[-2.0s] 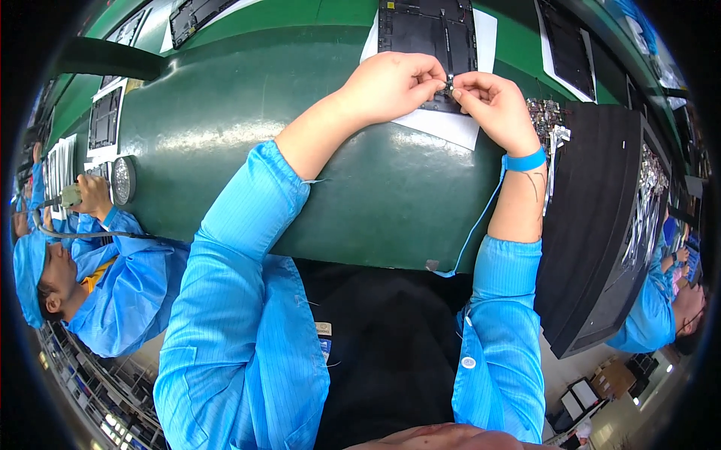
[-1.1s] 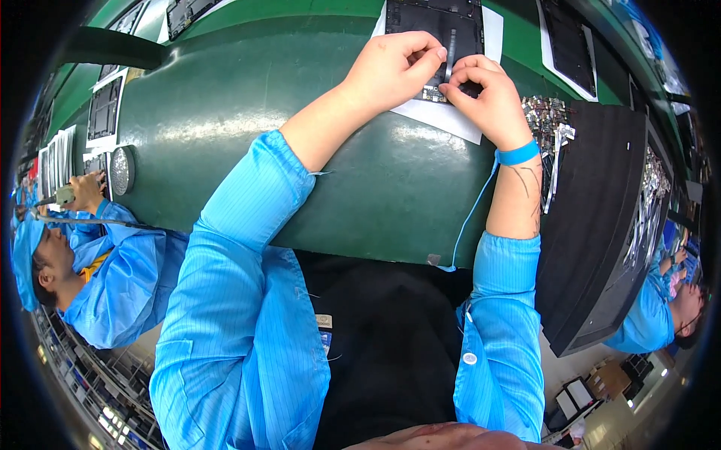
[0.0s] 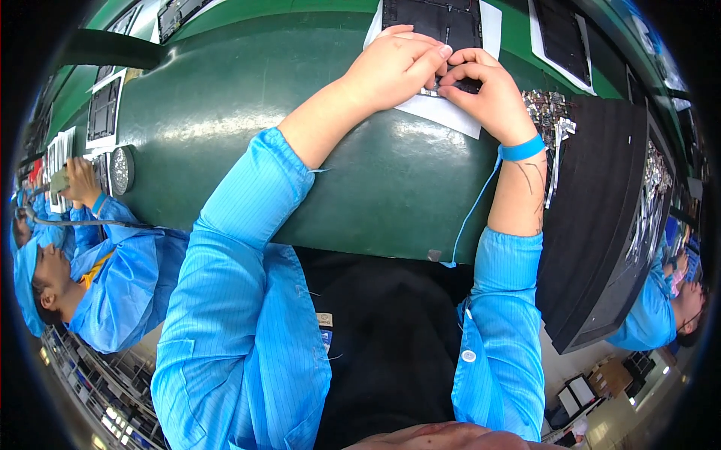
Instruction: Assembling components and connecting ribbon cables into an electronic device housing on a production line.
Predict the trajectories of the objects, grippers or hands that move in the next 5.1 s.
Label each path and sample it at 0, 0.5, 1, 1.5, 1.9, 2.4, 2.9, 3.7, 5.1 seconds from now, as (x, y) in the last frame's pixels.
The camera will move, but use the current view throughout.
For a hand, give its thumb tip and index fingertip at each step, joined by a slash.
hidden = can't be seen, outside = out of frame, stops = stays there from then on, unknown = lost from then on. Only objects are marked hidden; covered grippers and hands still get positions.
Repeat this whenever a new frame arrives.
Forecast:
black tablet housing: (433, 27) (433, 27) (435, 32) (432, 37) (405, 6) outside outside outside outside
white protective sheet: (444, 114) (444, 114) (440, 110) (430, 117) (422, 70) (419, 3) (402, 4) outside outside
small circuit board with ribbon cable: (431, 90) (452, 89) (448, 85) (441, 84) (440, 37) outside outside outside outside
black tablet housing: (561, 38) (561, 38) (561, 38) (561, 38) (561, 38) (561, 38) (561, 38) (561, 38) (494, 27)
white protective sheet: (539, 48) (539, 48) (539, 48) (539, 48) (539, 48) (539, 48) (539, 48) (539, 48) (521, 42)
left hand: (441, 51)/(440, 67) (427, 40)/(424, 44) (391, 19)/outside (384, 23)/(404, 8) (363, 5)/outside outside (357, 6)/outside (418, 42)/(425, 32) (418, 38)/(428, 34)
right hand: (444, 90)/(447, 80) (445, 93)/(445, 85) (451, 82)/(449, 76) (484, 55)/(486, 40) (488, 54)/(492, 41) (475, 61)/(474, 56) (469, 62)/(468, 57) (476, 57)/(488, 41) (414, 98)/(410, 77)

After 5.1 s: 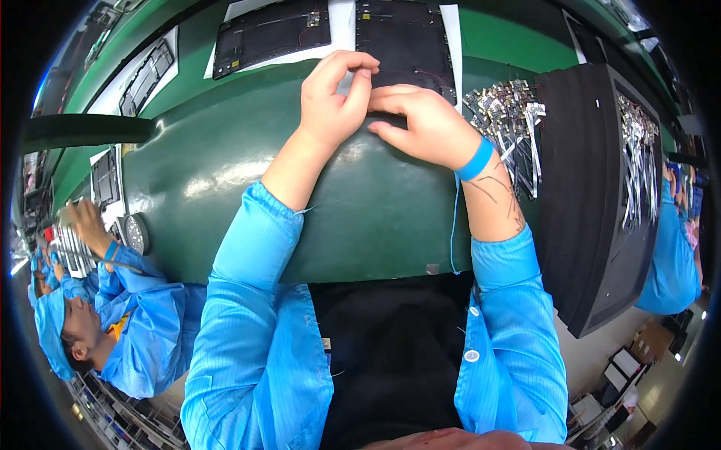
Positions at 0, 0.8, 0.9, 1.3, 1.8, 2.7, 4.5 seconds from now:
white protective sheet: (453, 45) (422, 120) stops
small circuit board with ribbon cable: hidden (523, 82) (521, 84) (540, 63) (524, 43) (398, 56) (410, 79)
left hand: (364, 70)/(371, 64) (404, 93)/(406, 91) (403, 94)/(404, 89) (406, 95)/(407, 90) (393, 88)/(396, 80) (394, 65)/(399, 63) (406, 79)/(401, 73)
right hand: (374, 128)/(367, 109) (528, 84)/(524, 67) (525, 87)/(523, 70) (549, 71)/(553, 56) (535, 55)/(535, 40) (461, 66)/(459, 60) (429, 92)/(427, 83)

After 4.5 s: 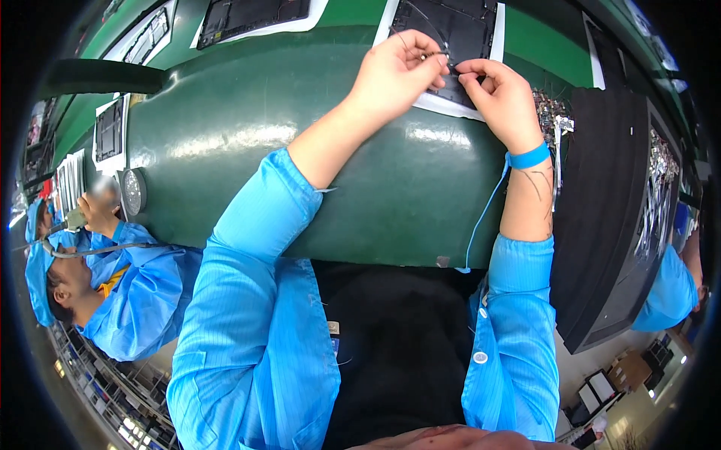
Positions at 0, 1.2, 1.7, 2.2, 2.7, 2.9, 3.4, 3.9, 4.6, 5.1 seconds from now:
small circuit board with ribbon cable: (447, 63) (452, 77) (448, 80) (450, 72) stops
left hand: (444, 62)/(440, 55) (443, 66)/(433, 73) (436, 62)/(430, 65) (436, 67)/(439, 63) stops
right hand: (465, 80)/(464, 70) (459, 78)/(455, 76) (455, 83)/(452, 79) (457, 83)/(455, 78) (459, 85)/(457, 80) (459, 85)/(458, 81) (455, 82)/(455, 77) (458, 83)/(456, 79) (457, 83)/(455, 75) (449, 72)/(450, 72)

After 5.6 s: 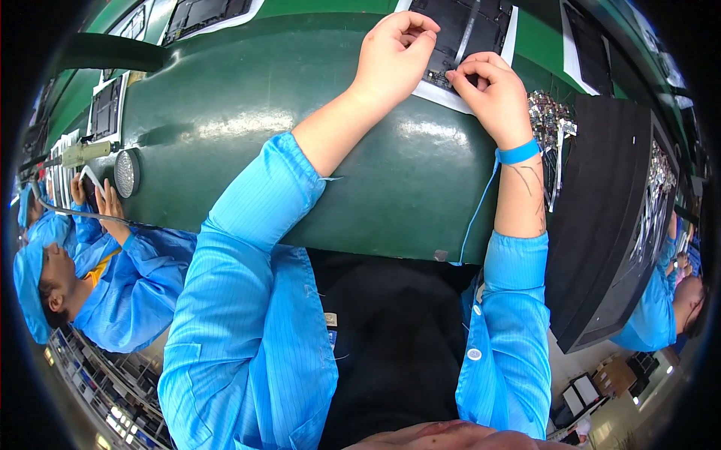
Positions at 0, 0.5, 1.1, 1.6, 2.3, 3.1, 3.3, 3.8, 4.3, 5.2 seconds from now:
black tablet housing: (458, 39) (458, 39) (454, 32) outside outside outside stops
white protective sheet: (442, 97) (442, 97) (428, 86) (425, 31) (487, 25) outside stops
small circuit board with ribbon cable: (439, 78) (436, 78) (437, 71) (427, 8) (473, 4) outside stops
left hand: (433, 36)/(434, 32) (402, 26)/(390, 8) (402, 13)/outside (364, 5)/outside (423, 30)/(425, 9) (425, 49)/(431, 46) (426, 51)/(431, 51) (425, 55)/(432, 52) (426, 54)/(433, 51) (431, 54)/(437, 51)
right hand: (450, 77)/(460, 75) (448, 78)/(459, 75) (451, 75)/(454, 68) (469, 65)/(474, 60) (452, 82)/(454, 77) (442, 86)/(442, 79) (443, 85)/(443, 78) (444, 85)/(444, 78) stops

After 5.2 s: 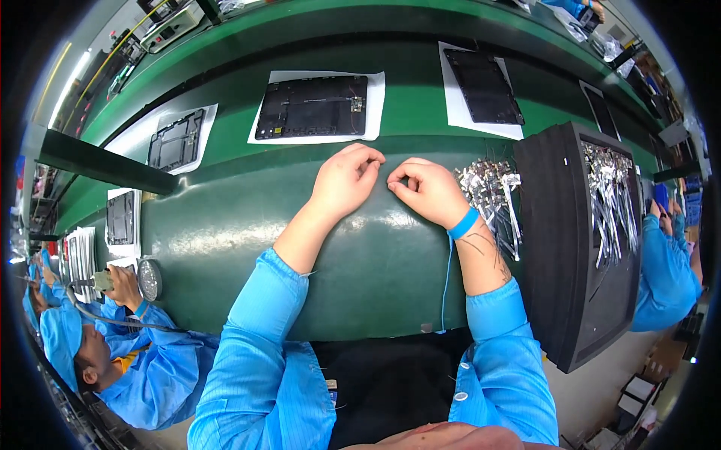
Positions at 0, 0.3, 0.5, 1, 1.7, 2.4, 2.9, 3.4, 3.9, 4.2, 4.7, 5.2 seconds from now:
left hand: (375, 166)/(380, 161) (376, 164)/(382, 160) (375, 163)/(381, 159) (377, 163)/(382, 158) (378, 161)/(383, 157) (379, 160)/(384, 156) (381, 159)/(385, 155) (379, 160)/(382, 155) (379, 161)/(383, 158) (385, 166)/(390, 160) (389, 179)/(394, 171) (397, 182)/(394, 174)

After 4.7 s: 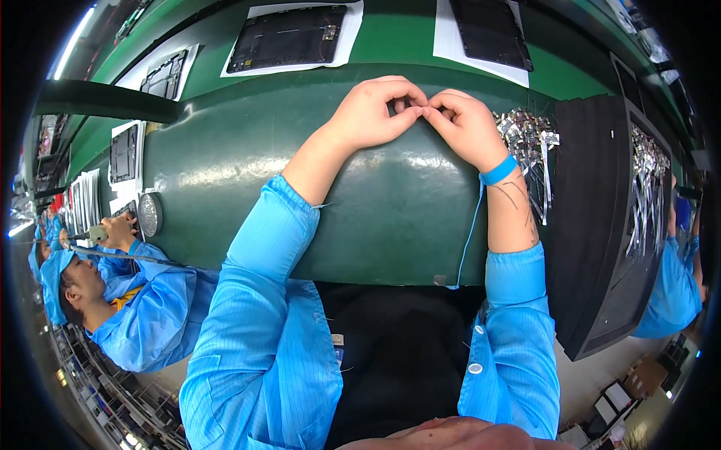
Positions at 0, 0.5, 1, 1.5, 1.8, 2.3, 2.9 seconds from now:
right hand: (423, 113)/(428, 110) (423, 112)/(427, 110) (423, 114)/(428, 111) (424, 113)/(429, 109) (424, 114)/(429, 111) (448, 91)/(454, 74) (451, 81)/(476, 64)

